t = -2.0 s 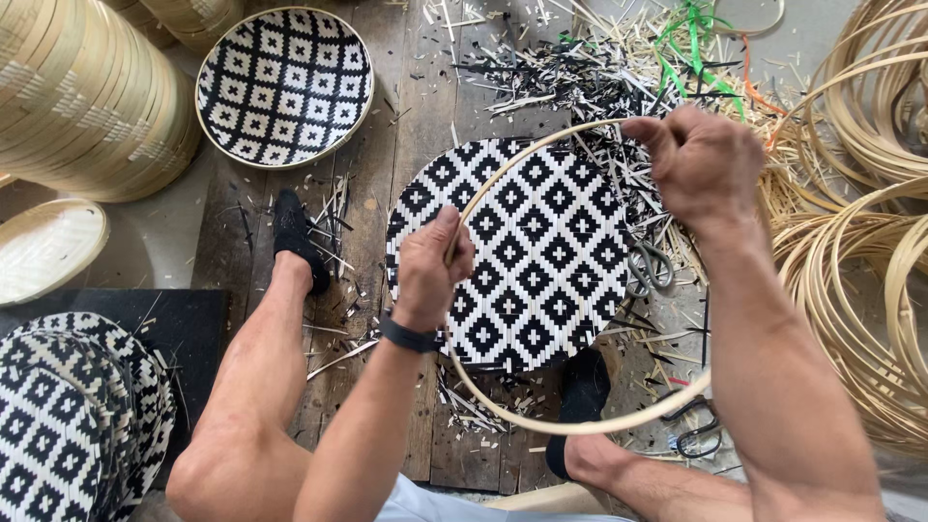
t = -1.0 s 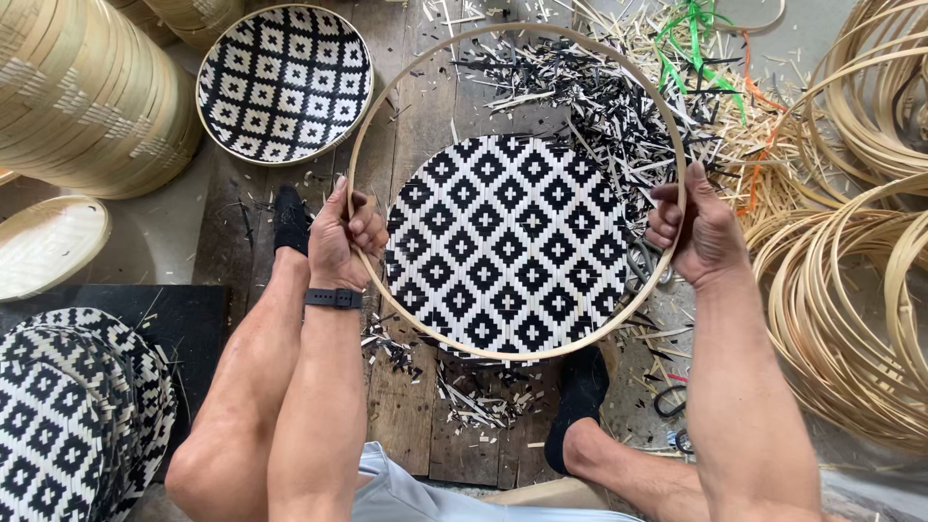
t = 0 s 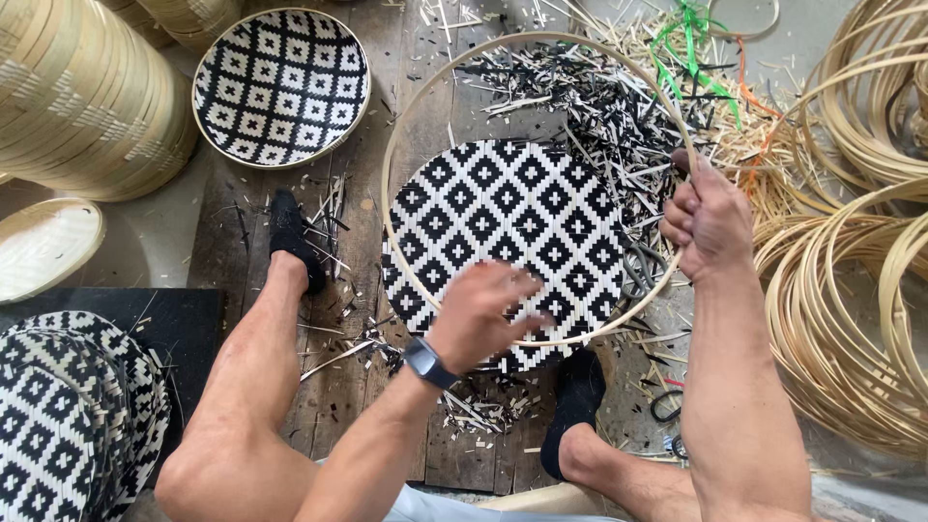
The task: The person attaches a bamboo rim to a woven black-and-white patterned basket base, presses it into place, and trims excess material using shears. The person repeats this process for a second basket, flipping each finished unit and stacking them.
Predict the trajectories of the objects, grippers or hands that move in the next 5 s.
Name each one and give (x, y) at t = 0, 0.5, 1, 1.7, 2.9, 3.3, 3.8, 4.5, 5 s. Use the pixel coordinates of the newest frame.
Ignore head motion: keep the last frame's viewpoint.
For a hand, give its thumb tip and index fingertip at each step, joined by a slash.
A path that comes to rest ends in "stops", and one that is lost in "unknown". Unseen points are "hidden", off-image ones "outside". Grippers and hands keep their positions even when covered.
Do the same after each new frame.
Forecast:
bamboo rim hoop: (539, 188) (528, 236) (522, 285) (509, 196) (519, 241) (521, 213) (515, 223) (520, 225) (528, 209)
black-and-white woven basket base: (503, 252) (503, 252) (503, 252) (503, 252) (503, 252) (503, 252) (503, 252) (503, 252) (528, 202)
left hand: (548, 323)/(540, 286) (353, 187)/(374, 221) (372, 212)/(370, 249) (338, 191)/(354, 223) (415, 248)/(404, 243) (418, 222)/(408, 217) (413, 232)/(403, 229) (421, 239)/(414, 236) (500, 137)/(495, 121)
right hand: (699, 153)/(673, 159) (693, 169)/(661, 185) (622, 179)/(615, 156) (674, 176)/(653, 165) (617, 253)/(628, 239) (620, 231)/(629, 220) (612, 237)/(622, 231) (617, 241)/(625, 236) (517, 326)/(496, 264)

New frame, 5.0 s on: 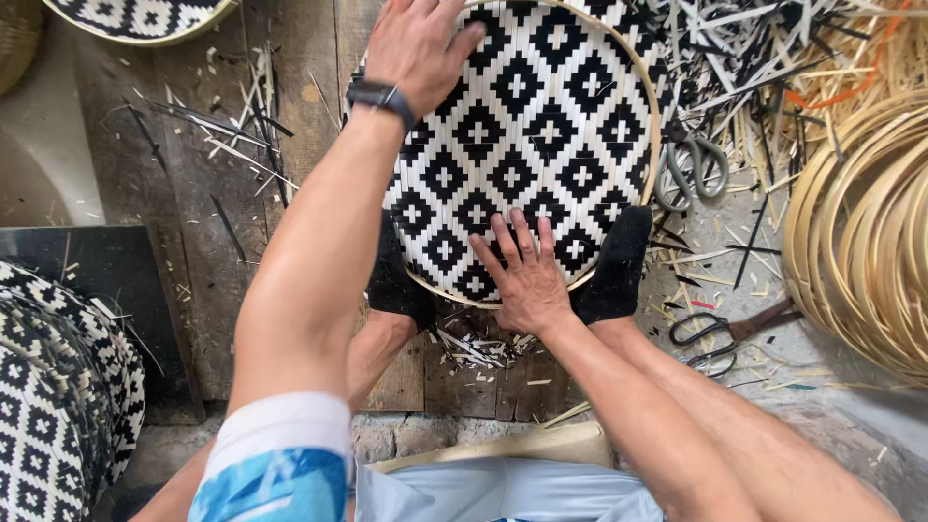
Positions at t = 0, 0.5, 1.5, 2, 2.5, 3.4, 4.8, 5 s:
bamboo rim hoop: (518, 152) (505, 135) (528, 131) (531, 134) (523, 159) (511, 165) (490, 170) (486, 163)
black-and-white woven basket base: (518, 145) (511, 143) (514, 154) (517, 169) (510, 180) (498, 182) (496, 183) (489, 176)
left hand: (473, 27)/outside outside/(475, 2) (492, 2)/(497, 2) (492, 9)/(490, 14) (480, 12)/(472, 18) (473, 16)/(463, 22) (371, 117)/(373, 128) (346, 139)/(353, 161)
right hand: (500, 302)/(471, 231) (449, 302)/(474, 234) (524, 98)/(550, 42) (572, 1)/(572, 9) (620, 70)/(587, 99) (629, 103)/(615, 120) (378, 63)/(405, 51) (365, 82)/(432, 76)

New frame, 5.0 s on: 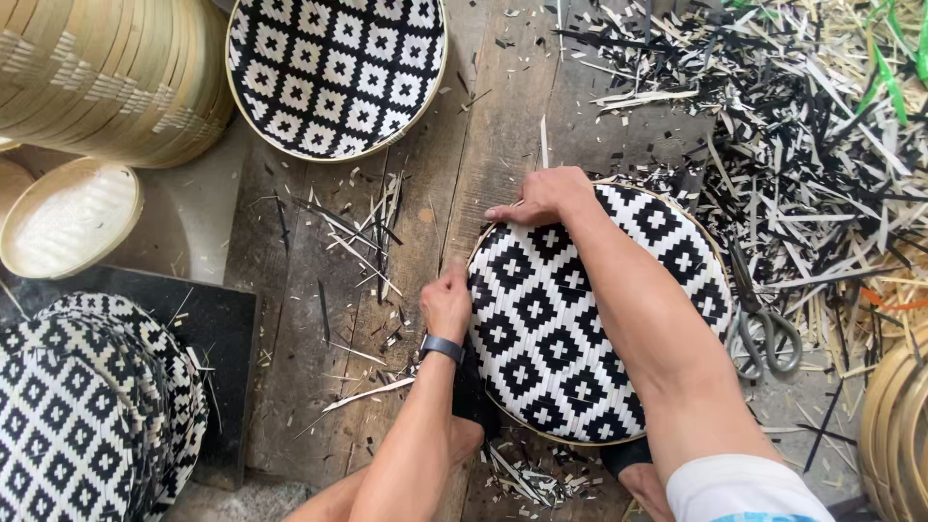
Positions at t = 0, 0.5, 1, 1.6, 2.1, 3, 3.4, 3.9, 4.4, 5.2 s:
bamboo rim hoop: (597, 312) (603, 317) (601, 322) (586, 323) (654, 472) (654, 472) (602, 391) outside outside (705, 441)
black-and-white woven basket base: (589, 315) (594, 320) (602, 322) (587, 320) (656, 470) (656, 470) (604, 388) outside outside (706, 447)
round wooden mold: hidden hidden hidden hidden hidden hidden hidden hidden (563, 379) (579, 347)
left hand: (459, 252)/(456, 267) (464, 255)/(464, 271) (514, 365)/(505, 364) (495, 401)/(508, 400) (513, 397)/(503, 380) (425, 290)/(392, 273) (422, 259)/(412, 278) (387, 269)/(422, 260) (423, 285)/(443, 292) (571, 353)/(491, 332)
right hand: (491, 216)/(544, 215) (487, 213)/(536, 204) (617, 423)/(599, 425) (626, 418)/(600, 402) (796, 345)/(769, 340) (690, 345)/(689, 340) (696, 309)/(680, 318) (851, 349)/(797, 363) (794, 373)/(745, 360) (594, 338)/(601, 278)

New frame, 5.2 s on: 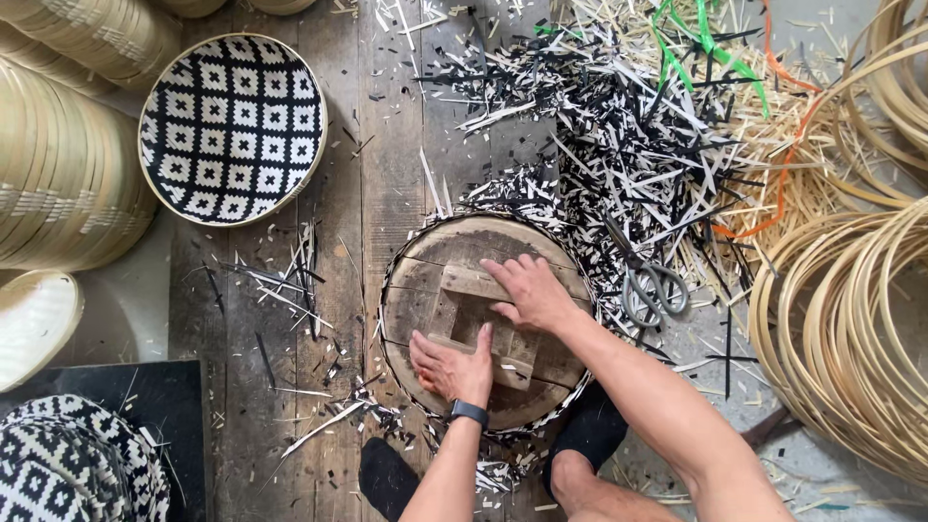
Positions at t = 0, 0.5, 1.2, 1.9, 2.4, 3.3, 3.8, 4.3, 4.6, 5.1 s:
bamboo rim hoop: (489, 325) (498, 333) (503, 329) (494, 313) (490, 310) (496, 311) (496, 305) (497, 305) (493, 313) (500, 326)
black-and-white woven basket base: (489, 328) (498, 336) (503, 332) (494, 314) (490, 311) (496, 312) (496, 306) (498, 307) (493, 315) (501, 327)
grey-handled shears: (642, 276) (642, 276) (637, 276) (606, 331) (602, 311) (585, 261) (588, 285) (584, 258) (614, 300) (594, 283)
left hand: (483, 329)/(411, 331) (459, 345)/(412, 303) (452, 347)/(410, 295) (451, 319)/(419, 273) (451, 320)/(420, 274) (446, 324)/(420, 274) (452, 314)/(445, 261) (449, 313)/(447, 259) (452, 311)/(436, 260) (454, 344)/(391, 327)
right hand: (495, 310)/(484, 258) (504, 325)/(502, 274) (644, 316)/(665, 293) (603, 348)/(630, 339) (598, 325)/(628, 315) (585, 270)/(608, 267) (587, 302)/(617, 293) (583, 269)/(604, 259) (627, 310)/(640, 310) (612, 295)/(622, 299)

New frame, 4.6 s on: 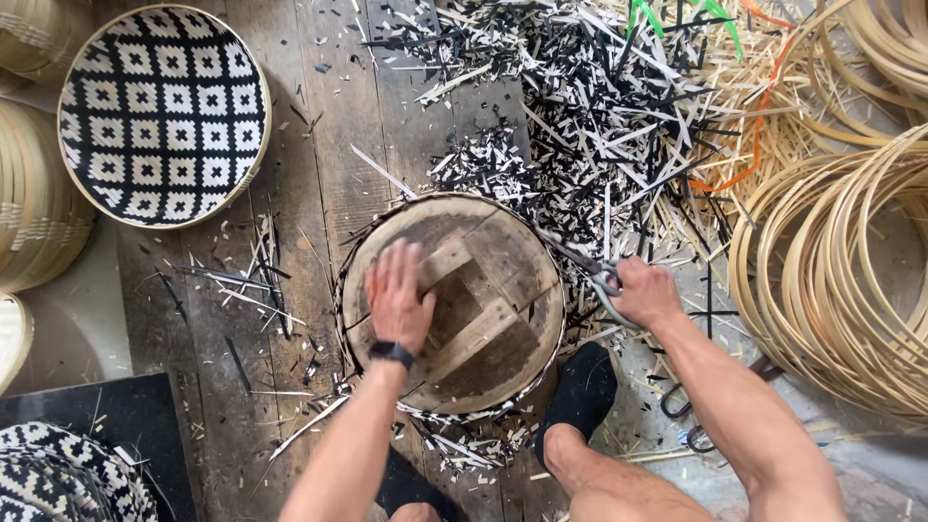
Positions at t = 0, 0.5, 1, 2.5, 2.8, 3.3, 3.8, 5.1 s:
bamboo rim hoop: (451, 306) (457, 308) (453, 310) (464, 318) (465, 317) (467, 317) (454, 318) (462, 314)
black-and-white woven basket base: (451, 307) (457, 310) (453, 311) (464, 319) (465, 318) (467, 319) (454, 319) (462, 315)
round wooden mold: (451, 304) (457, 307) (453, 308) (464, 316) (465, 315) (467, 316) (454, 316) (462, 312)
grey-handled shears: (594, 271) (573, 253) (565, 241) (566, 251) (575, 249) (583, 257) (576, 255) (565, 246)
left hand: (429, 292)/(406, 242) (433, 327)/(366, 314) (427, 330)/(366, 302) (431, 316)/(397, 264) (433, 315)/(398, 263) (435, 314)/(401, 262) (420, 314)/(404, 254) (446, 335)/(377, 316)
right hand: (609, 279)/(623, 278) (593, 264)/(604, 268) (581, 256)/(597, 251) (586, 265)/(599, 251) (589, 260)/(603, 251) (603, 264)/(614, 263) (593, 266)/(602, 260) (585, 258)/(596, 251)

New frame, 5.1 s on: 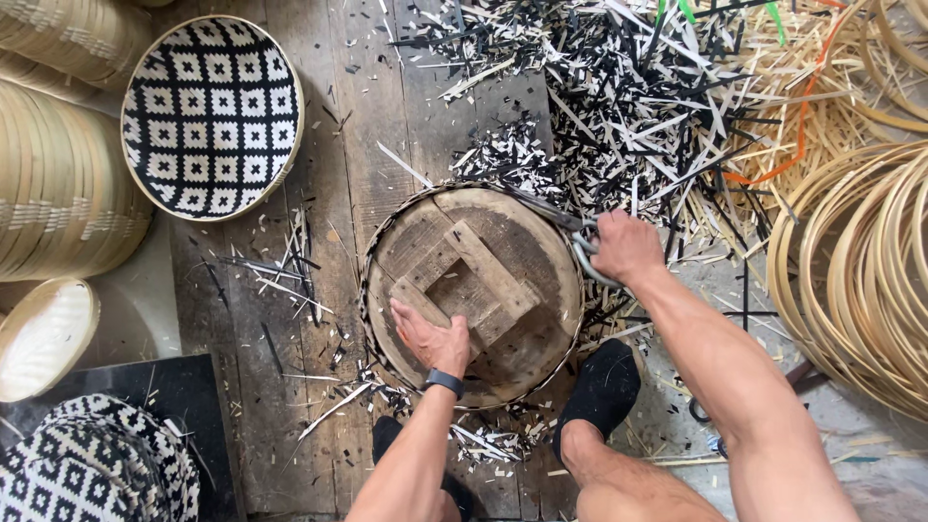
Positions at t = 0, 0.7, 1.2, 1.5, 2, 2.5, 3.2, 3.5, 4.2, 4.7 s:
grey-handled shears: (577, 229) (595, 247) (606, 270) (597, 275) (597, 263) (606, 281) (598, 261) (609, 257) (585, 258) (575, 228)
left hand: (456, 316)/(389, 297) (447, 312)/(392, 276) (443, 307)/(406, 254) (445, 298)/(411, 247) (443, 299)/(412, 249) (445, 298)/(411, 247) (445, 297)/(413, 246) (446, 296)/(414, 246) (443, 290)/(431, 235) (444, 289)/(434, 233)
right hand: (597, 241)/(609, 235) (612, 256)/(626, 258) (618, 278)/(631, 275) (596, 296)/(627, 278) (593, 279)/(623, 261) (605, 306)/(629, 277) (596, 275)/(626, 274) (604, 267)/(634, 263) (589, 272)/(614, 257) (573, 247)/(600, 223)

